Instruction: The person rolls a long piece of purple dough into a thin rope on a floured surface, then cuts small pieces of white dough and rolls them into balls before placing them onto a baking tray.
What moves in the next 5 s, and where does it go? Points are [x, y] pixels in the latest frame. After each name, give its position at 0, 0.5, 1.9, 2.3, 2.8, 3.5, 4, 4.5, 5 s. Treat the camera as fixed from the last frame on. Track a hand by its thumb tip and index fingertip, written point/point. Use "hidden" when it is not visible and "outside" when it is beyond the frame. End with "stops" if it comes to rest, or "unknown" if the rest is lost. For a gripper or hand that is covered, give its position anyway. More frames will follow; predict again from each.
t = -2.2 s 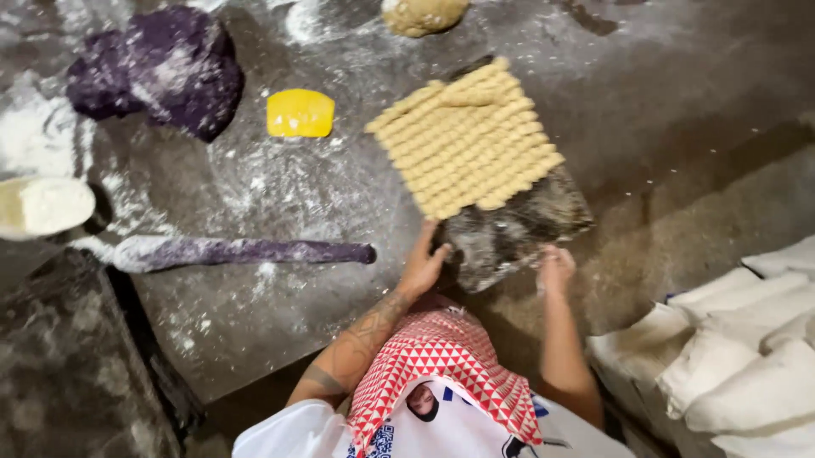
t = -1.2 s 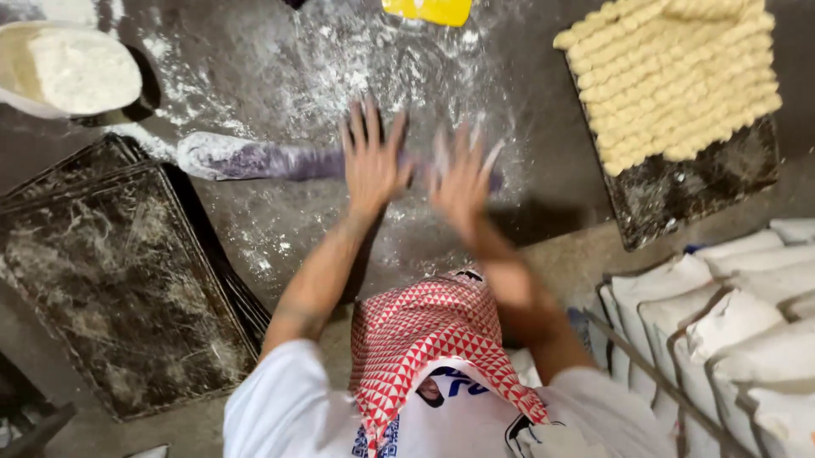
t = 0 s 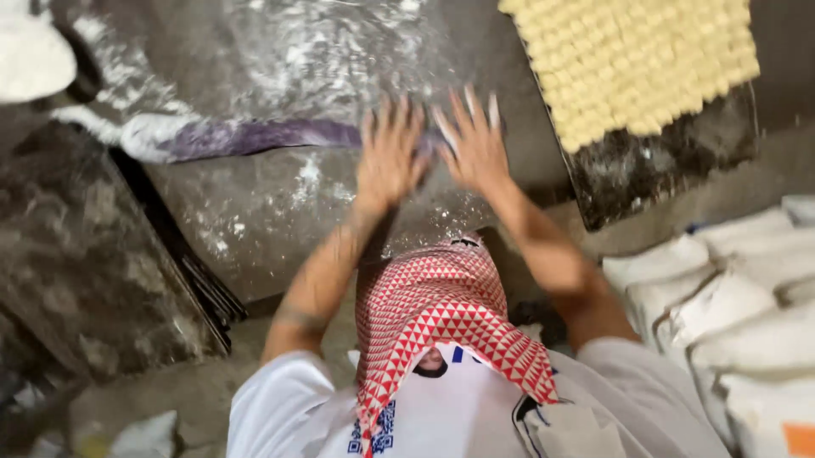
long purple dough rope: [306, 132] [301, 121] [314, 150] [324, 101] [283, 144] [295, 158] [276, 155] stops
small pale dough piece: hidden hidden hidden hidden hidden hidden [591, 126] [449, 194] [395, 198]
left hand: [428, 159]/[416, 114] [320, 77]/[282, 39] [436, 165]/[427, 117] [425, 79]/[412, 23] [326, 137]/[307, 115] [413, 103]/[405, 49] [412, 201]/[411, 194] [326, 232]/[325, 231] [277, 272]/[277, 270]
right hand: [436, 147]/[435, 107] [376, 106]/[383, 59] [450, 198]/[459, 163] [454, 116]/[471, 71] [457, 187]/[451, 162] [428, 115]/[449, 69] [588, 141]/[579, 123] [449, 198]/[455, 188] [397, 140]/[405, 97]

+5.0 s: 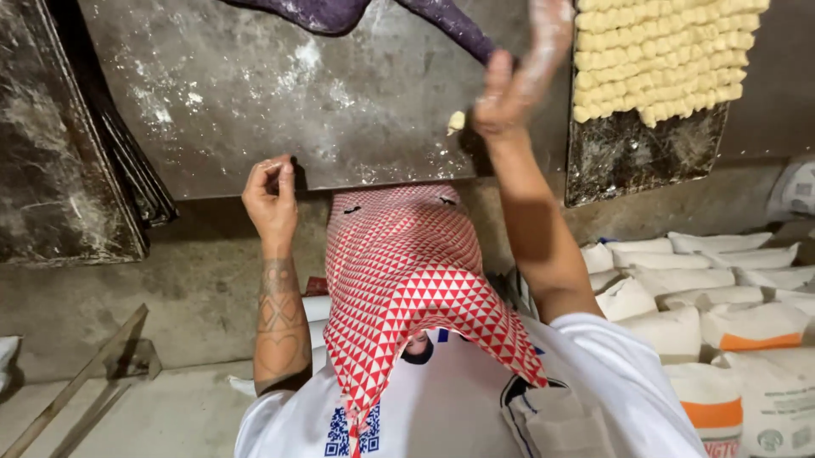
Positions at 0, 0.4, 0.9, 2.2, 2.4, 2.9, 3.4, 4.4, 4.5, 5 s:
long purple dough rope: [334, 18] [334, 18] [334, 18] [340, 14] [350, 15] stops
small pale dough piece: [456, 122] [449, 135] [468, 138] [512, 66] [522, 77] [540, 104] [505, 118] [498, 130] [492, 131] [479, 132]
small purple dough piece: hidden hidden hidden [539, 78] [598, 99] hidden hidden hidden hidden hidden
left hand: [287, 164]/[286, 163] [269, 160]/[269, 156] [454, 140]/[471, 110] [530, 65]/[520, 64] [539, 85]/[527, 72] [542, 105]/[545, 87] [508, 117]/[513, 102] [507, 119]/[506, 123] [502, 115]/[506, 95] [471, 136]/[474, 127]
right hand: [486, 60]/[520, 13] [450, 85]/[451, 31] [522, 112]/[524, 85] [533, 86]/[549, 64] [590, 98]/[607, 75] [535, 119]/[545, 103] [487, 181]/[497, 129] [524, 160]/[531, 133] [496, 157]/[499, 123] [478, 137]/[487, 130]

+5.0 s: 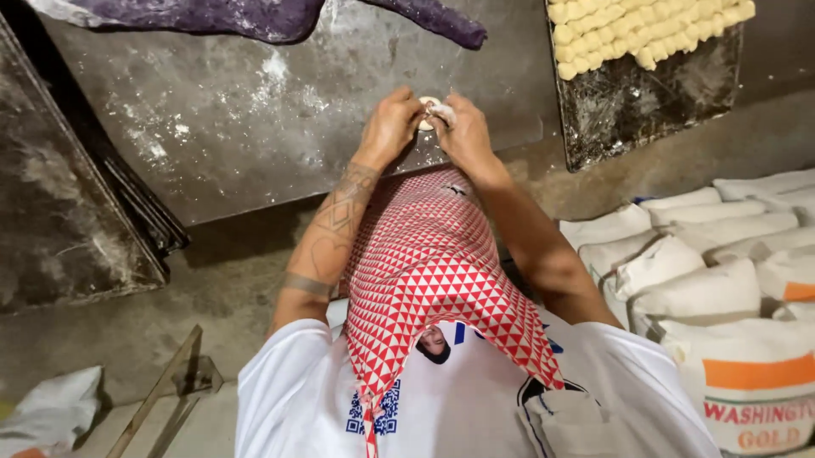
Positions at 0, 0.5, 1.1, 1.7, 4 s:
small pale dough piece: [429, 112] hidden hidden [450, 110] hidden
left hand: [422, 117]/[423, 108] [317, 135]/[313, 109] [322, 173]/[306, 144] [442, 116]/[436, 103] outside
right hand: [430, 117]/[437, 108] [384, 85]/[390, 28] [376, 72]/[375, 21] [524, 111]/[522, 91] [299, 122]/[308, 97]

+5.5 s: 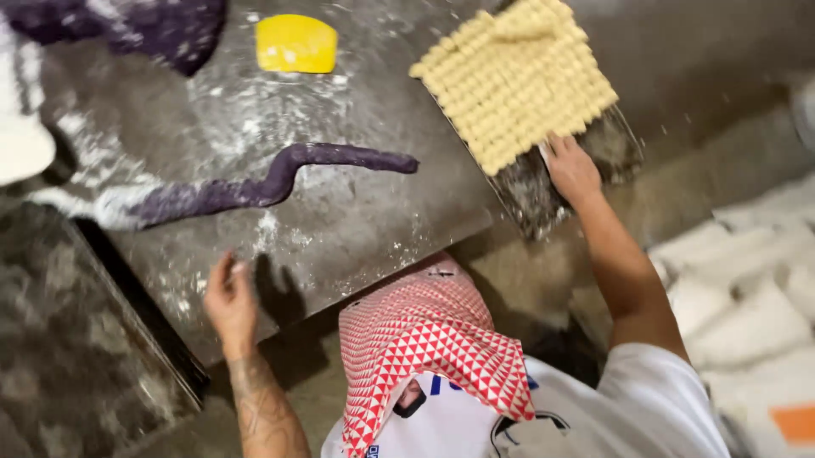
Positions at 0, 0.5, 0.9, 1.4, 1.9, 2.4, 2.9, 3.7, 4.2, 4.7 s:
long purple dough rope: [267, 191] [267, 191] [267, 191] [267, 191] [267, 191] [267, 191] [264, 199] [258, 207] stops
small pale dough piece: hidden [449, 244] [423, 233] [421, 231] [446, 225] [456, 226] [376, 190] [410, 208] [361, 268] [346, 276]
left hand: [240, 270]/[227, 257] [296, 306]/[289, 293] [298, 312]/[288, 297] [288, 314]/[282, 301] [437, 230]/[444, 202] [441, 228]/[435, 211] [391, 183]/[388, 185] [417, 205]/[410, 197] [376, 259]/[369, 248] [362, 267]/[357, 250]
right hand: [551, 158]/[543, 142] [453, 243]/[455, 234] [436, 207]/[443, 178] [411, 193]/[414, 156] [463, 206]/[468, 179] [467, 228]/[462, 214] [407, 195]/[405, 167] [415, 221]/[414, 203] [368, 282]/[360, 270] [360, 297]/[357, 263]

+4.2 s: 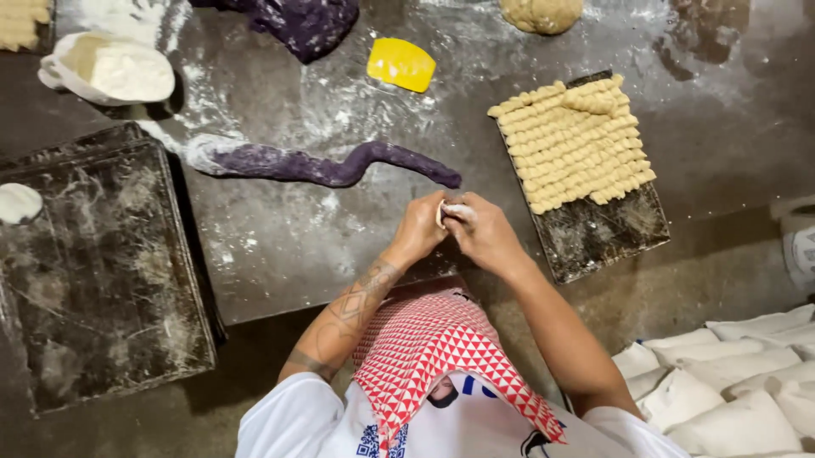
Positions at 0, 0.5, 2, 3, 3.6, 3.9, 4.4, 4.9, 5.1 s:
small pale dough piece: [443, 214] [430, 217] hidden hidden [468, 232] [471, 241] [248, 268] [34, 216] [43, 209]
left hand: [452, 214]/[449, 203] [440, 217]/[442, 199] [395, 246]/[389, 225] [349, 290]/[336, 267] [459, 233]/[454, 212] [458, 242]/[459, 228] [229, 265]/[229, 264] [58, 208]/[13, 209] [101, 197]/[63, 193]
right hand: [451, 222]/[448, 208] [441, 235]/[448, 200] [431, 204]/[446, 174] [422, 217]/[424, 182] [524, 207]/[521, 188] [521, 232]/[516, 218] [414, 233]/[415, 218] [364, 242]/[368, 226] [371, 247]/[376, 232]

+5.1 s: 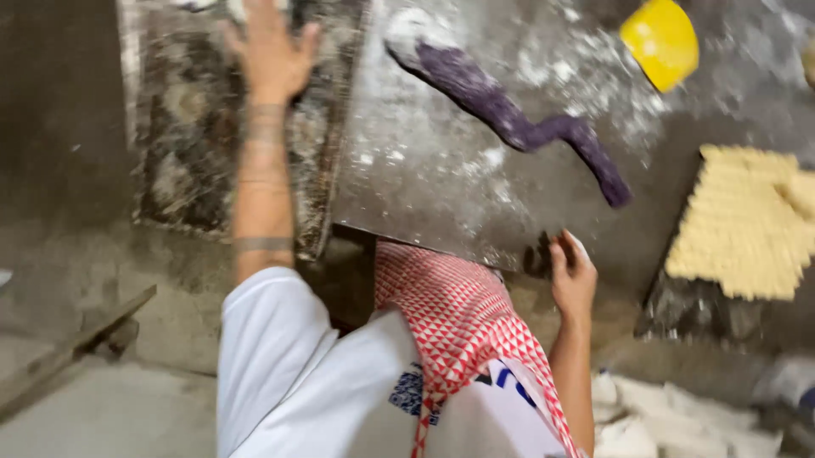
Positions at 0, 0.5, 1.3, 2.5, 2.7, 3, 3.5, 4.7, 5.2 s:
small pale dough piece: hidden hidden [656, 287] [659, 275] [657, 280] [678, 300] [642, 274] [716, 251] [762, 287]
small purple dough piece: hidden hidden hidden hidden hidden hidden hidden [738, 258] [749, 289]
left hand: [312, 32]/[270, 1] [459, 177]/[459, 161] [531, 264]/[533, 248] [627, 282]/[637, 260] [649, 269]/[668, 256] [671, 298]/[691, 276] [627, 271]/[617, 271] [696, 247]/[696, 237] [745, 280]/[764, 270]
right hand: [557, 246]/[566, 231] [700, 306]/[718, 288] [650, 288]/[663, 285] [711, 265]/[713, 233] [691, 287]/[698, 265] [659, 300]/[660, 282] [653, 310]/[671, 280] [723, 263]/[743, 252] [755, 305]/[779, 289]

